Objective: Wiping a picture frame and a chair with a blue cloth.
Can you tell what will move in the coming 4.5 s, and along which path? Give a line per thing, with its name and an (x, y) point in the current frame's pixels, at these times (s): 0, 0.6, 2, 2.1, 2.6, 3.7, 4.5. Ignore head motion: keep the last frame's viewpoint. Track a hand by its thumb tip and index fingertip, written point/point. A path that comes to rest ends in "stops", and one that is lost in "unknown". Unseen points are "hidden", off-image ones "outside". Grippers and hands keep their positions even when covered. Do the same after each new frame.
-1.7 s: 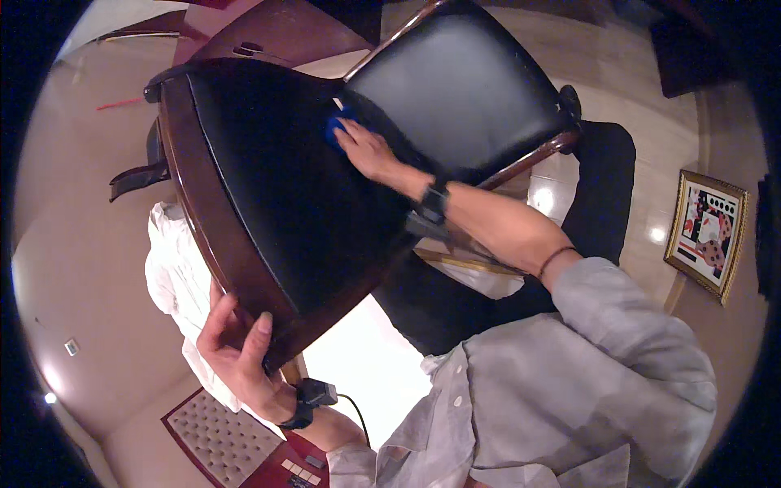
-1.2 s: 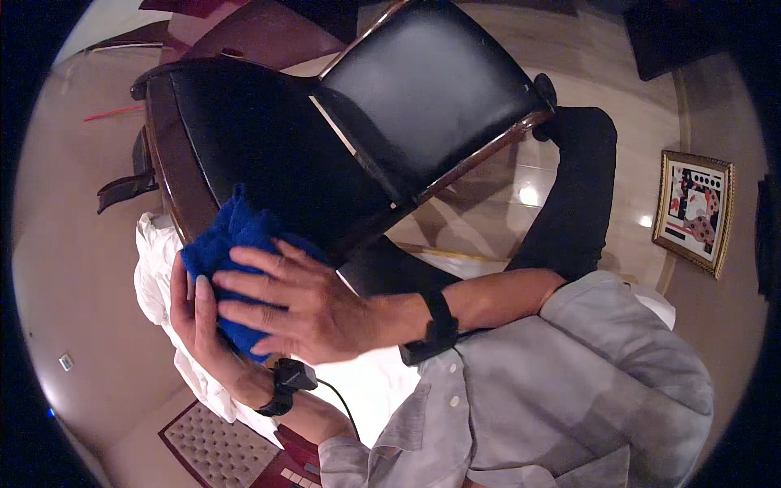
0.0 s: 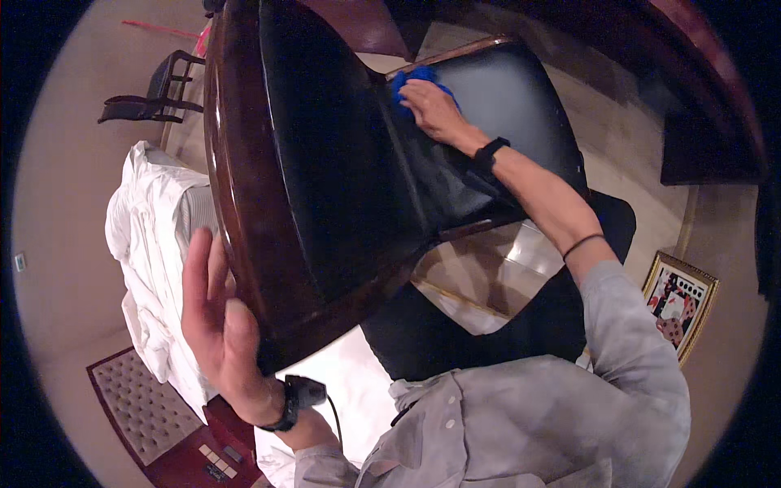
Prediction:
blue cloth: (417, 88) (394, 89) (446, 177) (504, 173) (489, 177) (511, 51) (405, 84)
wooden chair with black leather padding: (397, 171) (387, 154) (420, 167) (419, 166) (413, 162) (403, 132) (383, 129)
left hand: (223, 295)/(198, 230) (252, 325)/(191, 254) (231, 284)/(203, 232) unknown
right hand: (406, 102)/(401, 89) (391, 135)/(389, 128) (439, 221)/(433, 200) (484, 214)/(486, 188) (458, 209)/(460, 187) (484, 59)/(490, 42) (380, 109)/(382, 93)

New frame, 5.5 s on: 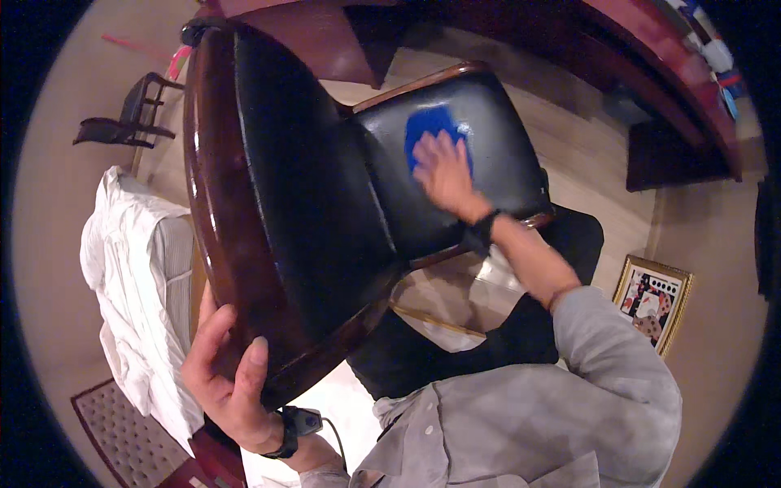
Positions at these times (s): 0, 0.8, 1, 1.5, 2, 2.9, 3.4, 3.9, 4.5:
blue cloth: (434, 137) (459, 134) (427, 208) (523, 184) (431, 162) (266, 282) (389, 245) (474, 243) (501, 211)
wooden chair with black leather padding: (366, 195) (376, 204) (388, 208) (396, 228) (392, 239) (417, 237) (405, 247) (342, 304) (402, 222)
left hand: (260, 352)/(224, 305) (251, 330)/(221, 282) (244, 317)/(218, 273) (236, 296)/(215, 251) (238, 293)/(214, 242) (179, 275)/(186, 220) (180, 298)/(165, 231) (254, 334)/(260, 328) (79, 170)/(92, 157)
right hand: (418, 172)/(420, 150) (436, 161)/(444, 137) (411, 247)/(411, 223) (495, 197)/(515, 182) (418, 192)/(423, 167) (296, 317)/(284, 296) (389, 264)/(394, 240) (487, 230)/(475, 224) (514, 197)/(502, 192)

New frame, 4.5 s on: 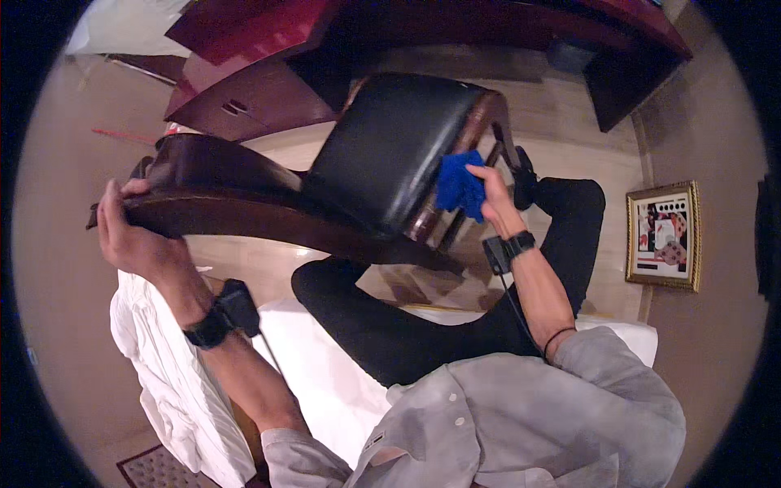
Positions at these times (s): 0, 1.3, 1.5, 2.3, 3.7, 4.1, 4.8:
blue cloth: (461, 183) (445, 101) (398, 198) (480, 116) (498, 156) (485, 167) (478, 151)
wooden chair with black leather padding: (342, 195) (343, 186) (347, 183) (338, 194) (321, 214) (312, 216) (332, 203)
left hand: (113, 187)/(121, 181) (94, 180)/(101, 174) (98, 173)/(104, 165) (83, 201)/(93, 189) (69, 230)/(77, 215) (61, 238)/(73, 219) (75, 224)/(83, 207)
right hand: (467, 166)/(456, 166) (409, 119)/(438, 98) (367, 220)/(397, 192) (474, 115)/(487, 106) (501, 146)/(503, 149) (485, 164)/(492, 164) (489, 139)/(476, 135)

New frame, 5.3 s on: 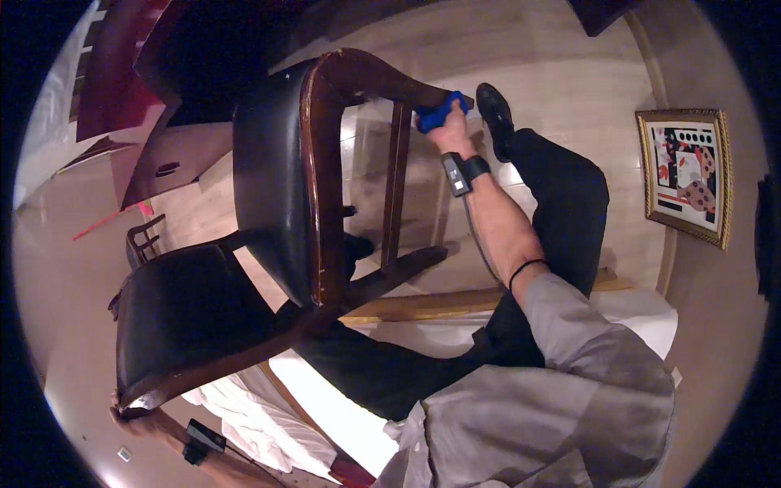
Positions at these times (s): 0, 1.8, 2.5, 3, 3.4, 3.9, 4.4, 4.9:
blue cloth: (442, 112) (390, 101) (368, 240) (324, 280) (396, 263) (144, 344) (320, 280) (394, 242)
wooden chair with black leather padding: (287, 244) (279, 261) (282, 249) (274, 257) (269, 245) (261, 256) (269, 250) (274, 240)
left hand: (115, 410)/(110, 394) (114, 383)/(107, 371) (109, 362)/(102, 357) (96, 361)/(90, 346) (89, 345)/(85, 331) (90, 352)/(86, 342) stops
right hand: (455, 96)/(440, 96) (398, 76)/(380, 77) (357, 228)/(370, 240) (342, 300)/(320, 289) (406, 280)/(389, 278) (173, 356)/(160, 357) (331, 301)/(317, 300) (391, 254)/(395, 240)

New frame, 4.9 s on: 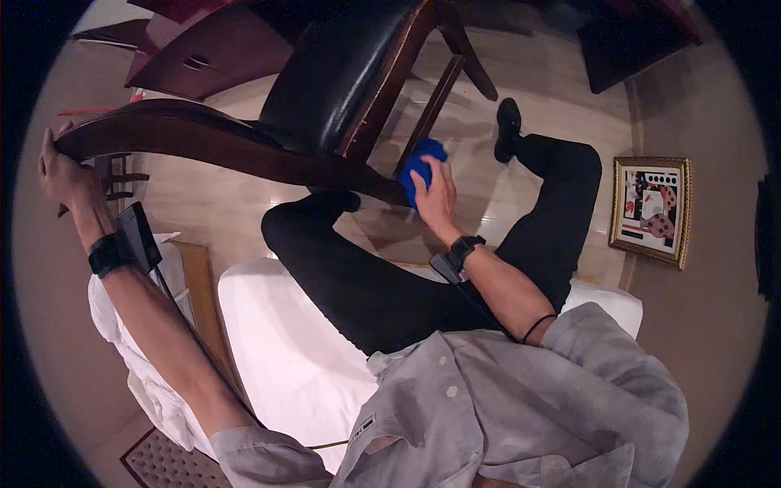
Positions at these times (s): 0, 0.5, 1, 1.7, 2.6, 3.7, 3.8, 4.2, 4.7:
blue cloth: (421, 168) (434, 101) (420, 139) (450, 75) (405, 169) (431, 242) (420, 210) (386, 193) (395, 206)
left hand: (54, 135)/(58, 126) (57, 162)/(65, 151) (61, 142)/(74, 130) (51, 160)/(58, 147) (62, 166)/(65, 147) (70, 148)/(70, 135) (73, 145)/(73, 134) (72, 131)/(71, 121) (60, 131)/(67, 118)
right hand: (413, 179)/(423, 166) (424, 109)/(429, 97) (412, 150)/(418, 136) (452, 69)/(465, 68) (415, 148)/(403, 152) (431, 236)/(432, 231) (427, 217)/(419, 205) (391, 206)/(387, 183) (389, 201)/(382, 181)

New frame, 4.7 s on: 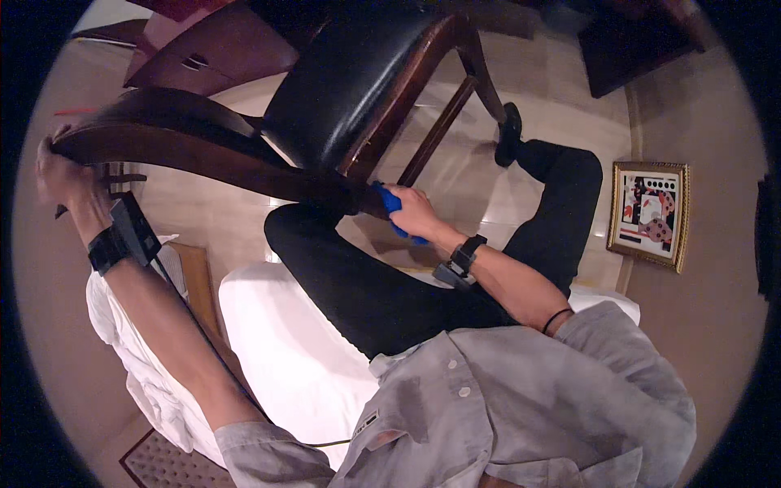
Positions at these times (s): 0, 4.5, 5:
blue cloth: (395, 210) (437, 198) (393, 186)
wooden chair with black leather padding: (317, 134) (300, 143) (296, 135)
left hand: (56, 137)/(63, 123) (48, 153)/(54, 140) (57, 148)/(65, 133)
right hand: (390, 205)/(383, 185) (433, 212)/(439, 189) (388, 213)/(393, 188)

